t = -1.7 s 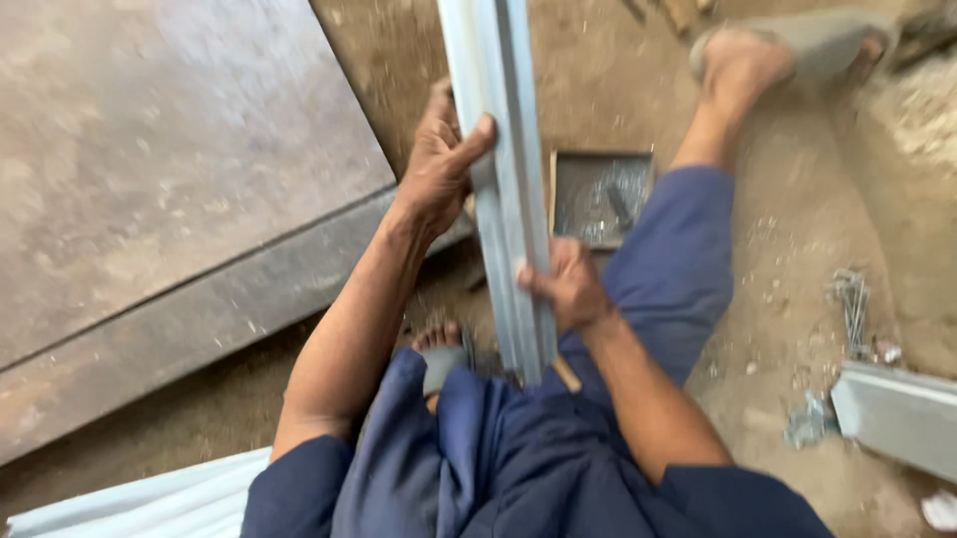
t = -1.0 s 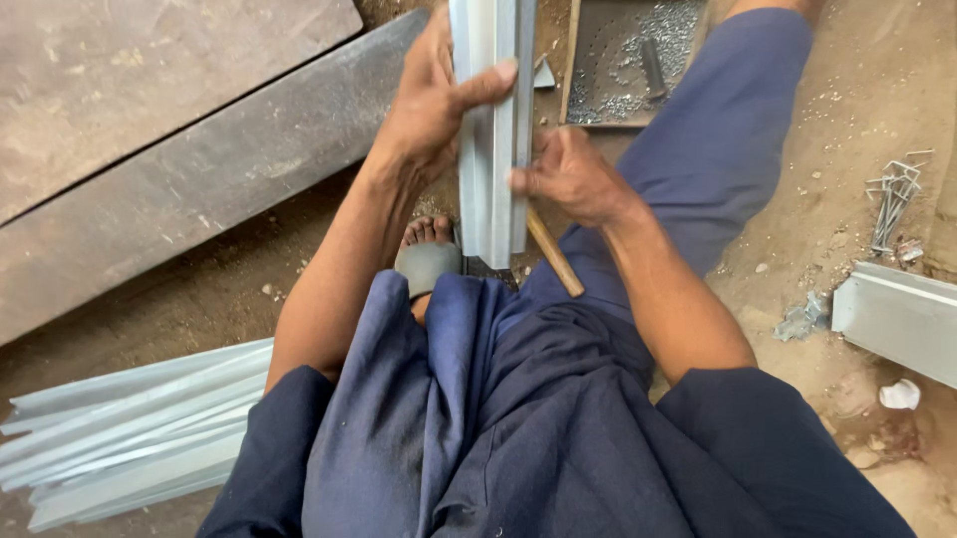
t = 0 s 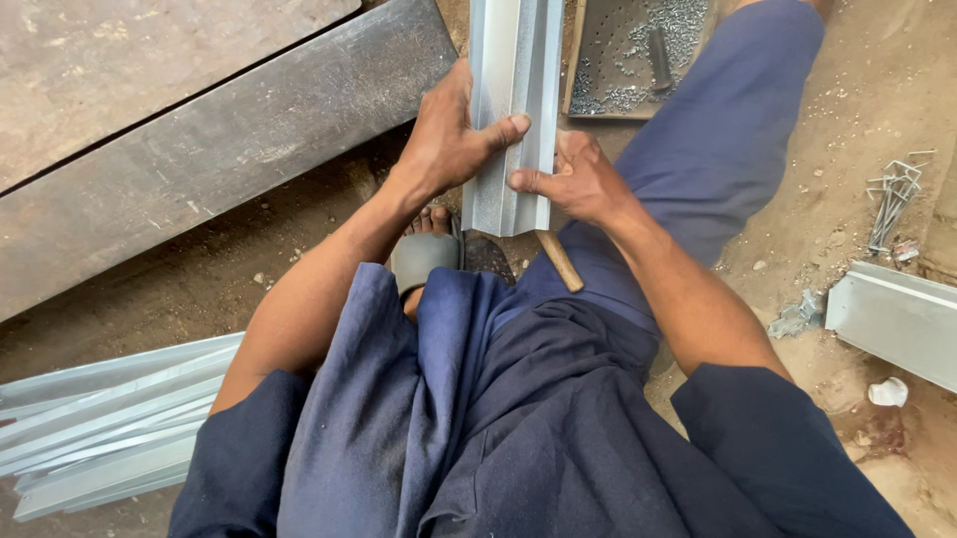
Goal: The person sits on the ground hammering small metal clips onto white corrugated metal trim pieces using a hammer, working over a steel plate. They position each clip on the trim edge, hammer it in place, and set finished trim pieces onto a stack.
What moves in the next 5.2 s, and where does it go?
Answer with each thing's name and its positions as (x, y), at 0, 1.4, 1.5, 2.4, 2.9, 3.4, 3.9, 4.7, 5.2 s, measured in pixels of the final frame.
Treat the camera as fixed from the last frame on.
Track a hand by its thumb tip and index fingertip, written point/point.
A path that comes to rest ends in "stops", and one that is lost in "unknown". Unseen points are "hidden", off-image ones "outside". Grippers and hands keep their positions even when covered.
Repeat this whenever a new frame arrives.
long folded metal trim: (514, 75) (222, 149) (222, 149) (205, 151) (196, 156) (195, 148) (201, 142) (201, 142) (150, 170)
wooden-handled hammer: (546, 238) (519, 194) (517, 195) (503, 119) (454, 127) (466, 103) (515, 203) stops
small bent metal clip: hidden (509, 49) (509, 49) (509, 49) (509, 49) (509, 49) (509, 49) (508, 62) (516, 111)
left hand: (525, 123)/(500, 64) (302, 164)/(265, 79) (356, 132)/(314, 55) (264, 27)/(268, 43) (256, 21)/(261, 43) (258, 18)/(256, 44) (259, 30)/(241, 13) (396, 115)/(385, 101) (337, 84)/(317, 48)
right hand: (508, 182)/(515, 162) (508, 224)/(531, 231) (508, 223)/(527, 215) (507, 163)/(518, 184) (474, 153)/(472, 154) (487, 151)/(503, 179) (510, 238)/(532, 256) (516, 71)/(513, 72) (528, 126)/(525, 120)

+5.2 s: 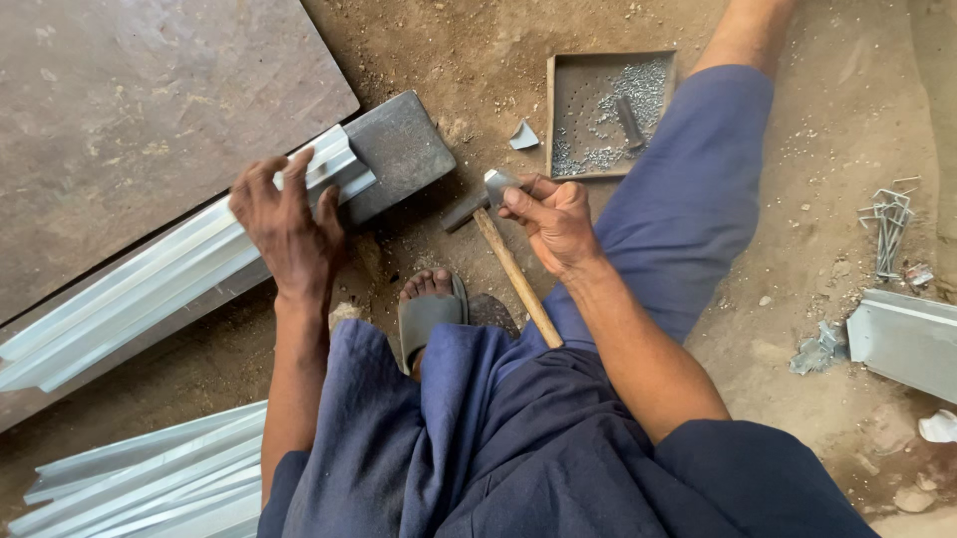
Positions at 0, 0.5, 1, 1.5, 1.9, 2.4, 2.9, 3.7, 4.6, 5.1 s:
wooden-handled hammer: (511, 269) (511, 269) (517, 216) (500, 197) (511, 198) (521, 274) (521, 274) (521, 274) (521, 274) (552, 269)
small bent metal clip: (498, 184) (444, 173) (435, 149) (425, 151) (435, 151) (459, 171) (475, 212) (475, 202) (470, 199) (467, 198)
small bent metal clip: (523, 136) (523, 136) (523, 136) (523, 136) (523, 136) (523, 136) (523, 136) (523, 136) (483, 185) (435, 148)
left hand: (340, 177)/(320, 151) (440, 185)/(430, 162) (425, 158)/(417, 134) (425, 157)/(417, 131) (422, 155)/(417, 132) (453, 186)/(447, 170) (483, 222)/(482, 221) (479, 220)/(475, 218) (491, 195)/(478, 160) (446, 155)/(424, 131)
right hand: (512, 195)/(509, 190) (491, 215)/(498, 197) (517, 255)/(531, 267) (517, 225)/(525, 243) (531, 232)/(542, 259) (494, 237)/(510, 187) (482, 222)/(470, 198) (505, 219)/(498, 186) (511, 195)/(505, 185) (543, 286)/(561, 285)

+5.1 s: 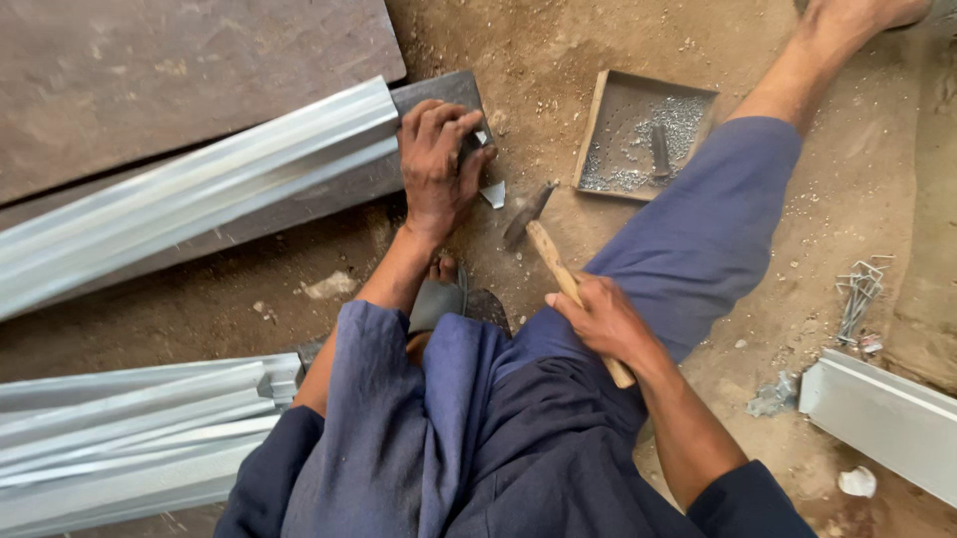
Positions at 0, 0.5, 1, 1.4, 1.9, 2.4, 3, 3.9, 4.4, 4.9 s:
long folded metal trim: (179, 197) (179, 197) (179, 197) (179, 197) (179, 197) (179, 197) (179, 197) (272, 180) (280, 178) (294, 184)
wooden-handled hammer: (565, 281) (537, 189) (532, 185) (575, 266) (541, 291) stops
small bent metal clip: (480, 138) (473, 120) (468, 122) (478, 130) (514, 184) (544, 226) (521, 208) (502, 121) (495, 122) hidden
left hand: (488, 147)/(474, 117) (479, 140)/(452, 94) (476, 144)/(455, 92) (483, 151)/(459, 89) (507, 197)/(511, 163) (523, 248)/(524, 238) (520, 228)/(515, 230) (434, 157)/(412, 118) (440, 148)/(423, 113) (450, 153)/(424, 76)
right hand: (551, 296)/(567, 298) (551, 223)/(550, 252) (542, 218)/(548, 254) (555, 292)/(572, 313) (518, 217)/(543, 222) (541, 240)/(539, 220) (523, 237)/(545, 191) (504, 136)/(497, 109) (493, 132)/(483, 109) (522, 211)/(528, 212)

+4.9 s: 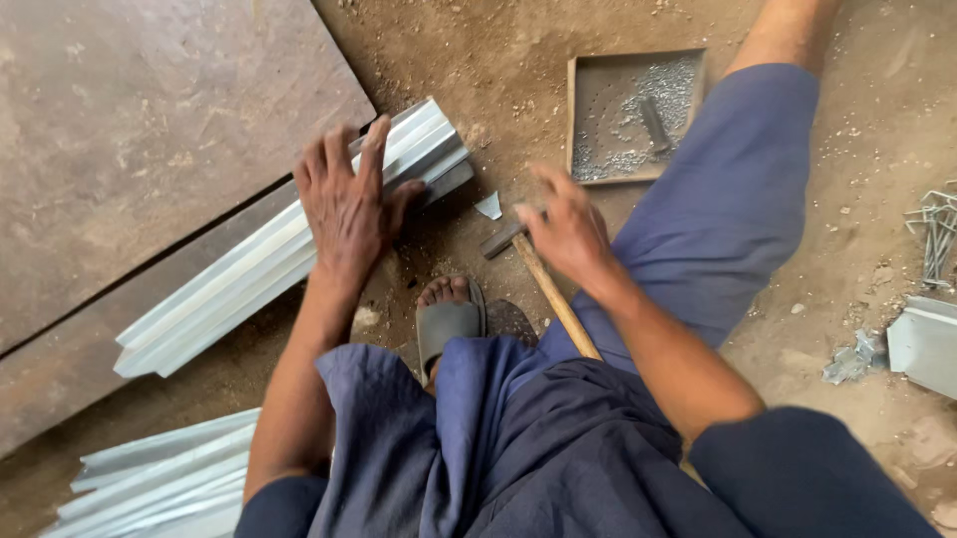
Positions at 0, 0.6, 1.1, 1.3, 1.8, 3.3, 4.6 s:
long folded metal trim: (293, 242) (299, 234) (295, 229) (289, 233) (271, 234) (259, 232) (261, 237)
wooden-handled hammer: (549, 290) (575, 154) (553, 153) (558, 181) (551, 281) (551, 281) (552, 271)
left hand: (428, 180)/(383, 117) (459, 115)/(449, 73) (448, 127)/(438, 86) (449, 126)/(444, 81) (463, 134)/(463, 104) (437, 72)/(457, 95) (443, 62)/(457, 73)
right hand: (520, 215)/(528, 214) (567, 135)/(565, 181) (546, 140)/(551, 184) (549, 175)/(564, 215) (613, 164)/(605, 155) (474, 145)/(472, 136) (538, 283)/(558, 278)

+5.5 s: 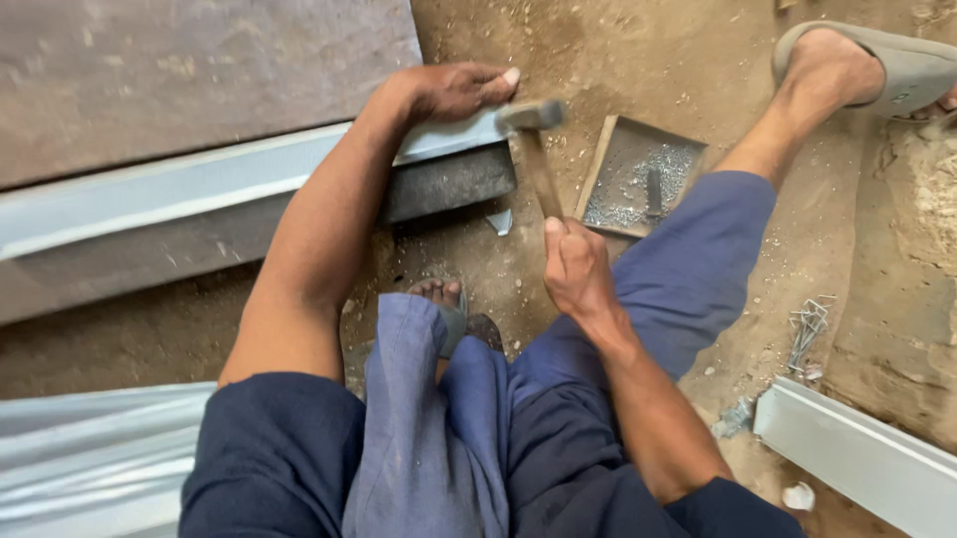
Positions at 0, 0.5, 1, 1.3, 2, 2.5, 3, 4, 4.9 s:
long folded metal trim: (247, 184) (248, 182) (251, 171) (249, 176) (246, 190) (324, 230) (335, 227) (370, 222) (322, 225)
wooden-handled hammer: (544, 185) (583, 202) (570, 173) (903, 416) (599, 287) (606, 239) (572, 262) (552, 324) (552, 324)
left hand: (521, 85)/(520, 86) (513, 80)/(507, 95) (508, 68)/(492, 71) (509, 75)/(499, 77) (478, 184)/(489, 143) (454, 196)/(505, 171) (456, 200)/(512, 181) (446, 196)/(500, 177) (446, 203)/(505, 180)
right hand: (556, 229)/(553, 255) (600, 230)/(572, 283) (561, 208)/(549, 239) (814, 371)/(737, 318) (578, 310)/(583, 338) (610, 249)/(592, 286) (576, 277)/(579, 311) (611, 179)/(610, 183) (536, 192)/(535, 185)

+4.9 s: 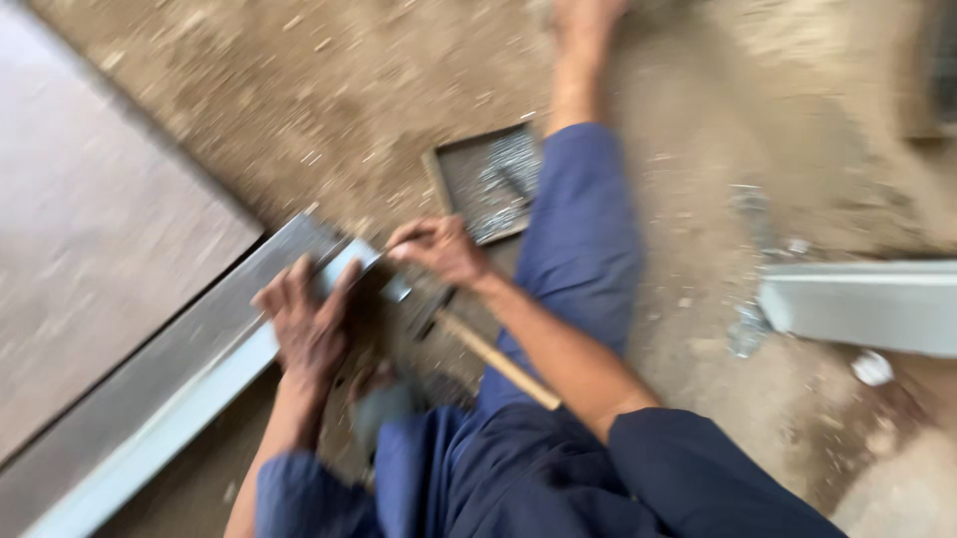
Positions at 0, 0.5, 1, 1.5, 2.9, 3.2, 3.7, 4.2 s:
long folded metal trim: (209, 396) (223, 416) (210, 401) (202, 407) (191, 418) stops
wooden-handled hammer: (486, 351) (486, 351) (486, 351) (486, 351) (413, 283) (409, 289) (439, 293) (456, 260)
left hand: (325, 307)/(356, 262) (370, 330)/(388, 295) (341, 299)/(360, 270) (366, 296)/(336, 223) (367, 286)/(352, 239) (365, 284)/(352, 236) (370, 279)/(351, 230) (368, 286)/(351, 239)
right hand: (397, 252)/(393, 247) (370, 262)/(362, 256) (370, 252)/(363, 251) (364, 261)/(360, 236) (435, 314)/(452, 326) (428, 313)/(438, 318) (435, 311)/(431, 309) (469, 313)/(468, 321)

